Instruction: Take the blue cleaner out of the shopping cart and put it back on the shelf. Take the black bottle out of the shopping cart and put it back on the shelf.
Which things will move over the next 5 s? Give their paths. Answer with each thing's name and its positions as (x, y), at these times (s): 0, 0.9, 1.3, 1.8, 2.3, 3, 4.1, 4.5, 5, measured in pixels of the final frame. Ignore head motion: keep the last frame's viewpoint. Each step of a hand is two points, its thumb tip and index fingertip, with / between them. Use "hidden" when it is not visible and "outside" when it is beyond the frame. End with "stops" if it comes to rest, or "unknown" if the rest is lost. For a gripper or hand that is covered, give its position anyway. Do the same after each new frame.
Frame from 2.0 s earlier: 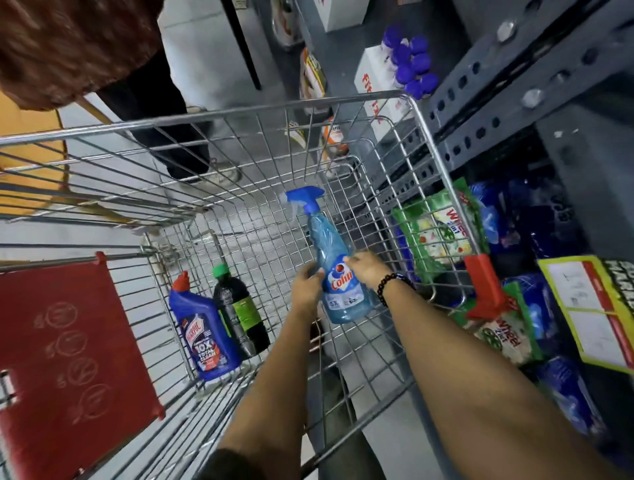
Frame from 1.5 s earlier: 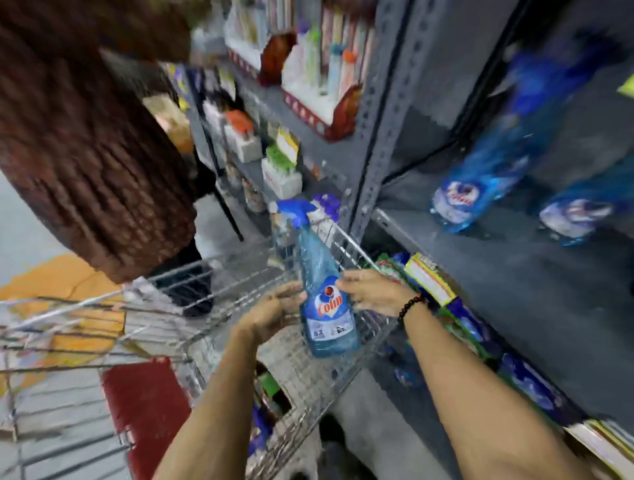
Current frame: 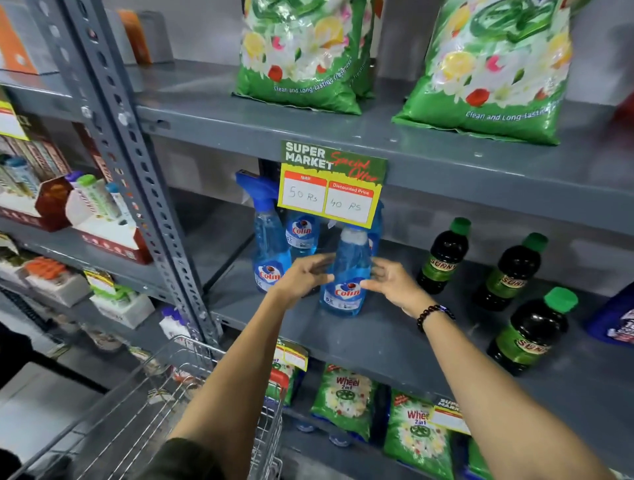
black bottle with green cap: outside outside outside outside outside (170, 468) (455, 313) (443, 308) (441, 312)
left hand: (331, 280)/(331, 256) outside outside outside outside outside/(175, 467) (454, 308)/(475, 309) (436, 304)/(444, 291) (398, 336)/(398, 321)
right hand: (362, 289)/(361, 264) (185, 448)/(201, 441) outside outside outside (157, 456)/(154, 473) (488, 321)/(489, 286) (470, 321)/(476, 287) (456, 352)/(476, 339)

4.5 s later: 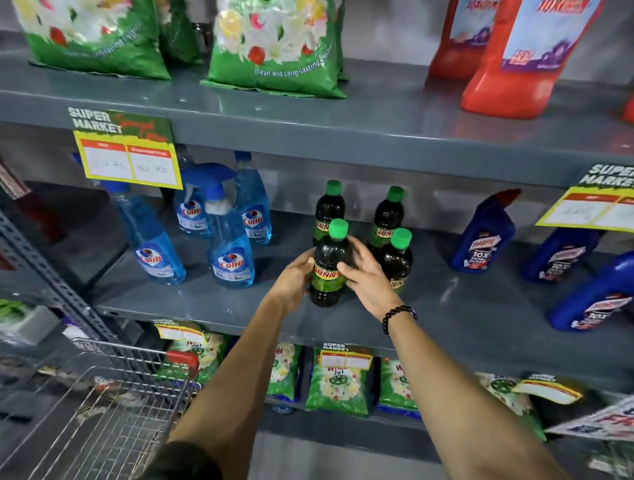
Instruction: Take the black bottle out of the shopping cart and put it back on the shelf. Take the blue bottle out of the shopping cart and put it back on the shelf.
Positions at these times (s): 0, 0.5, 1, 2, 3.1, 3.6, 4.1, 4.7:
blue Harpic bottle with red cap: outside outside outside outside outside outside (119, 279) (493, 325)
left hand: (313, 261)/(322, 249) (276, 295)/(281, 283) outside outside outside outside (48, 304)/(61, 259) (454, 324)/(473, 300)
right hand: (338, 270)/(342, 240) (326, 299)/(350, 286) (64, 434)/(88, 425) outside outside outside (185, 273)/(167, 237) (529, 348)/(533, 313)

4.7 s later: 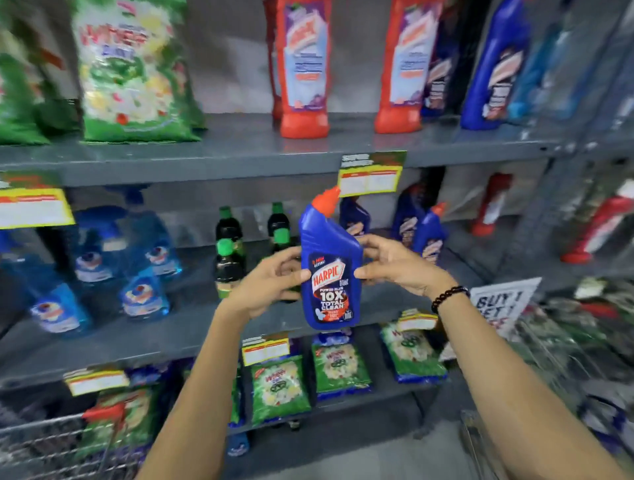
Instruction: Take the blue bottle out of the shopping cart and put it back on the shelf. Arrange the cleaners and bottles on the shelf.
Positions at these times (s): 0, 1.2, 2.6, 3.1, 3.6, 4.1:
blue Harpic bottle with red cap: (330, 265) (372, 249) (362, 256) (363, 256) (372, 262) (372, 262)
left hand: (308, 272)/(315, 254) (368, 270)/(354, 264) (388, 279)/(345, 280) (388, 282)/(343, 279) (334, 307)/(305, 301) (241, 319)/(208, 308)
right hand: (354, 273)/(347, 249) (399, 278)/(403, 270) (408, 268)/(438, 255) (409, 270)/(447, 257) (378, 301)/(414, 287) (278, 309)/(307, 289)

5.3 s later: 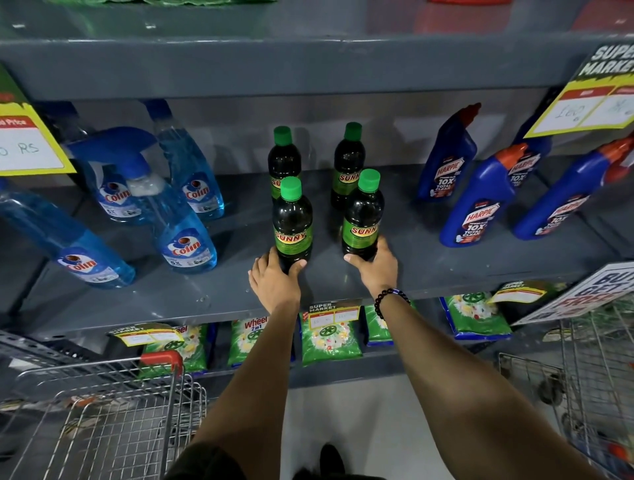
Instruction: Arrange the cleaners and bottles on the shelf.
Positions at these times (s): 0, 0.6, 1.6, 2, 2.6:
blue Colin spray bottle: (64, 240) (64, 240) (95, 234) stops
left hand: (299, 257)/(270, 247) (297, 277)/(256, 254) (141, 284)/(66, 285) (138, 275)/(77, 280) (136, 276)/(80, 279)
right hand: (345, 256)/(366, 241) (345, 271)/(387, 247) (197, 275)/(211, 256) (197, 275)/(207, 258) (193, 278)/(203, 257)

